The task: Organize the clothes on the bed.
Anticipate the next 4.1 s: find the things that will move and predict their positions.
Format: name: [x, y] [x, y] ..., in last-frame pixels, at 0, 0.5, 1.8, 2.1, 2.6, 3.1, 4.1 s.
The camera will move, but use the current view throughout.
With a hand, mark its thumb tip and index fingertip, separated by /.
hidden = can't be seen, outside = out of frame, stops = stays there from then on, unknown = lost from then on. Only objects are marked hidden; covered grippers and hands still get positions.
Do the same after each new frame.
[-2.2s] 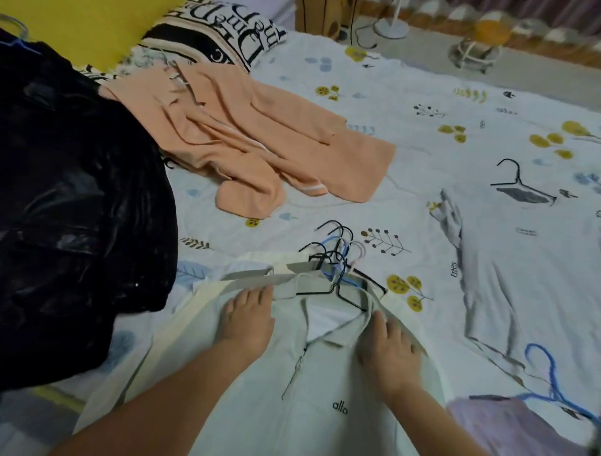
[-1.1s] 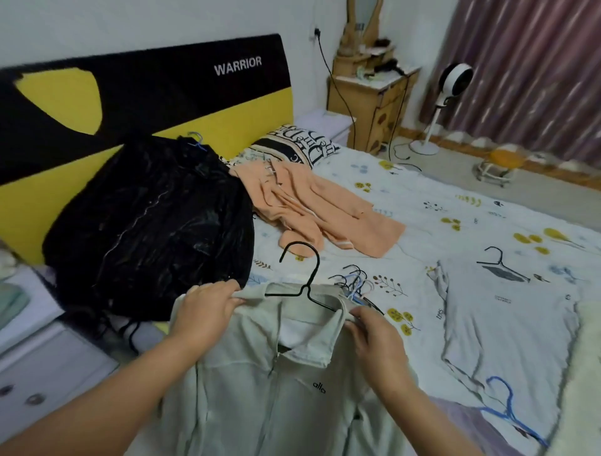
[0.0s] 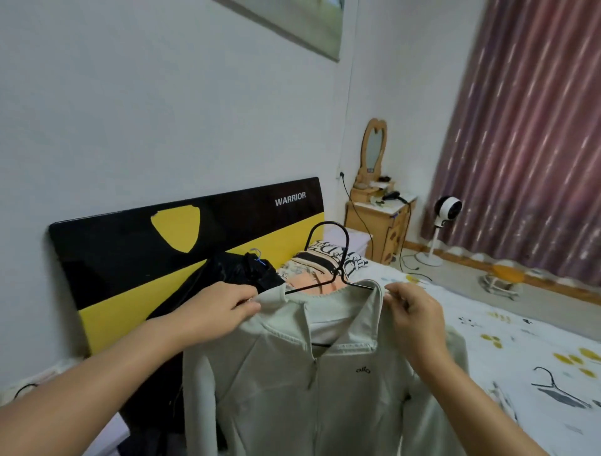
light green zip jacket: [315, 390] [326, 324] [379, 292] [354, 320] [348, 320] [342, 313] [344, 315]
gray blazer: [399, 398] [399, 398] [399, 398] [399, 398] [399, 398] [399, 398] [402, 436]
left hand: [261, 301]/[240, 311] [302, 226]/[285, 235] [341, 245]/[339, 250] [310, 272]/[307, 275] [314, 307]/[317, 299] [335, 319]/[334, 323] [386, 400]/[380, 404]
right hand: [385, 296]/[381, 297] [387, 244]/[390, 228] [342, 307]/[354, 299] [332, 348]/[345, 335] [337, 340]/[338, 346] [348, 347]/[352, 345] [425, 439]/[435, 436]

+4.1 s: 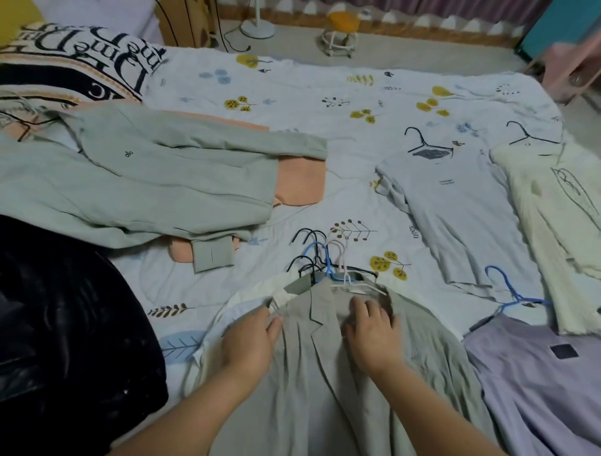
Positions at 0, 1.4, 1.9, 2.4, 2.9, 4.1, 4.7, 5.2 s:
gray blazer: [329, 381] hidden hidden hidden hidden outside outside outside

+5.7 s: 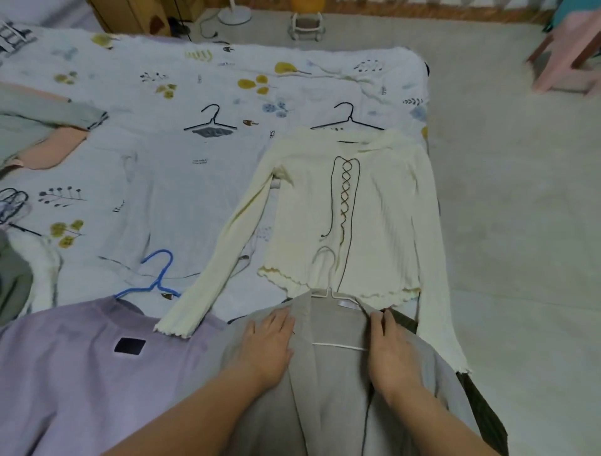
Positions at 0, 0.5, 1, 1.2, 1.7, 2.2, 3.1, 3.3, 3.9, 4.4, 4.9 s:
gray blazer: [324, 390] [261, 379] stops
left hand: [291, 341]/[292, 310] [217, 307]/[224, 290] outside unknown
right hand: [377, 340]/[376, 311] [342, 313]/[336, 309] outside unknown

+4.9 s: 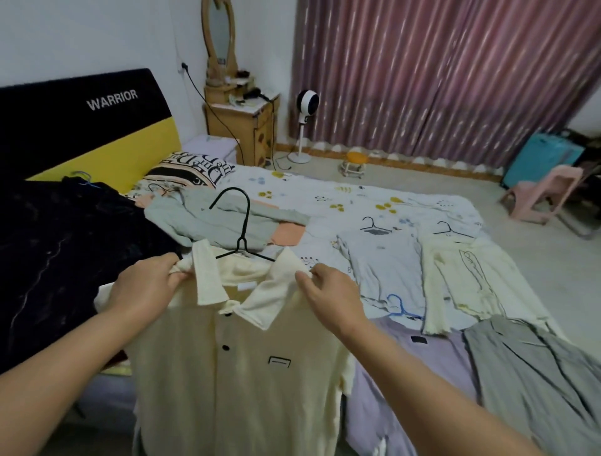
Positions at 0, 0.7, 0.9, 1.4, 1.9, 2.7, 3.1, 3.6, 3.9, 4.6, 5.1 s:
cream polo shirt: [239, 362] outside outside outside outside [438, 336] [411, 361] [410, 373] [405, 337] stops
olive green shirt: [317, 287] [317, 287] [317, 287] [317, 287] [317, 287] [317, 287] [317, 287] [317, 287] [317, 287] [317, 287] [277, 326]
left hand: [185, 264]/[173, 272] [198, 383]/[173, 373] [276, 445]/outside outside [489, 387]/[476, 405] [406, 277]/[401, 281] [391, 313]/[385, 299] [390, 322]/[380, 309] [382, 315]/[374, 317] [299, 283]/[298, 285] [259, 285]/[254, 274]
right hand: [299, 271]/[313, 290] [368, 403]/outside outside outside outside [463, 284]/[477, 290] [429, 307]/[438, 313] [419, 320]/[421, 308] [424, 318]/[423, 315] [350, 291]/[346, 291] [304, 294]/[314, 284]

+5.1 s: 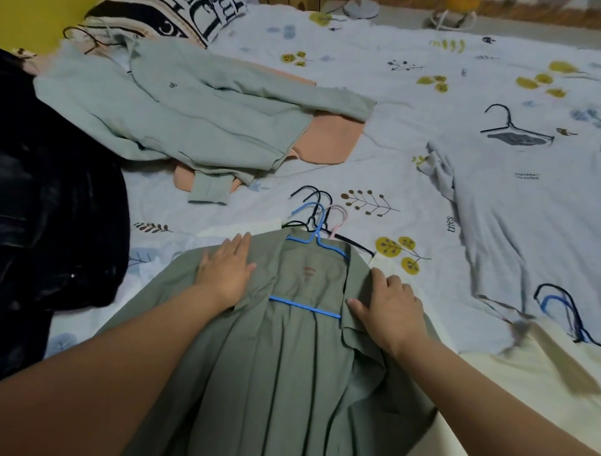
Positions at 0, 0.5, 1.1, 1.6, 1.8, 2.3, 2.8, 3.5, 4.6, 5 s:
olive green shirt: [282, 357] [262, 361] outside hidden hidden hidden hidden hidden hidden outside
left hand: [253, 258]/[245, 229] [218, 232]/[189, 230] unknown
right hand: [349, 292]/[374, 265] [339, 293]/[369, 283] unknown

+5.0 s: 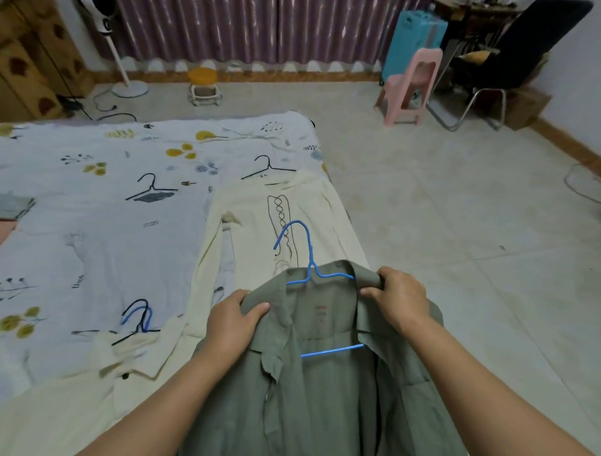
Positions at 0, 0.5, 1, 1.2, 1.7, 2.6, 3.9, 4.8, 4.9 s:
olive green shirt: [319, 376] [310, 382] [300, 383] [294, 364] [294, 364] [294, 364] [294, 364] hidden hidden
left hand: [265, 298]/[254, 305] [258, 309]/[248, 315] [260, 337]/[264, 311] [254, 323]/[254, 319] [217, 390]/[215, 358] unknown
right hand: [361, 285]/[376, 285] [323, 314]/[336, 293] [319, 319]/[329, 317] [324, 319]/[326, 328] [346, 387]/[346, 373] unknown

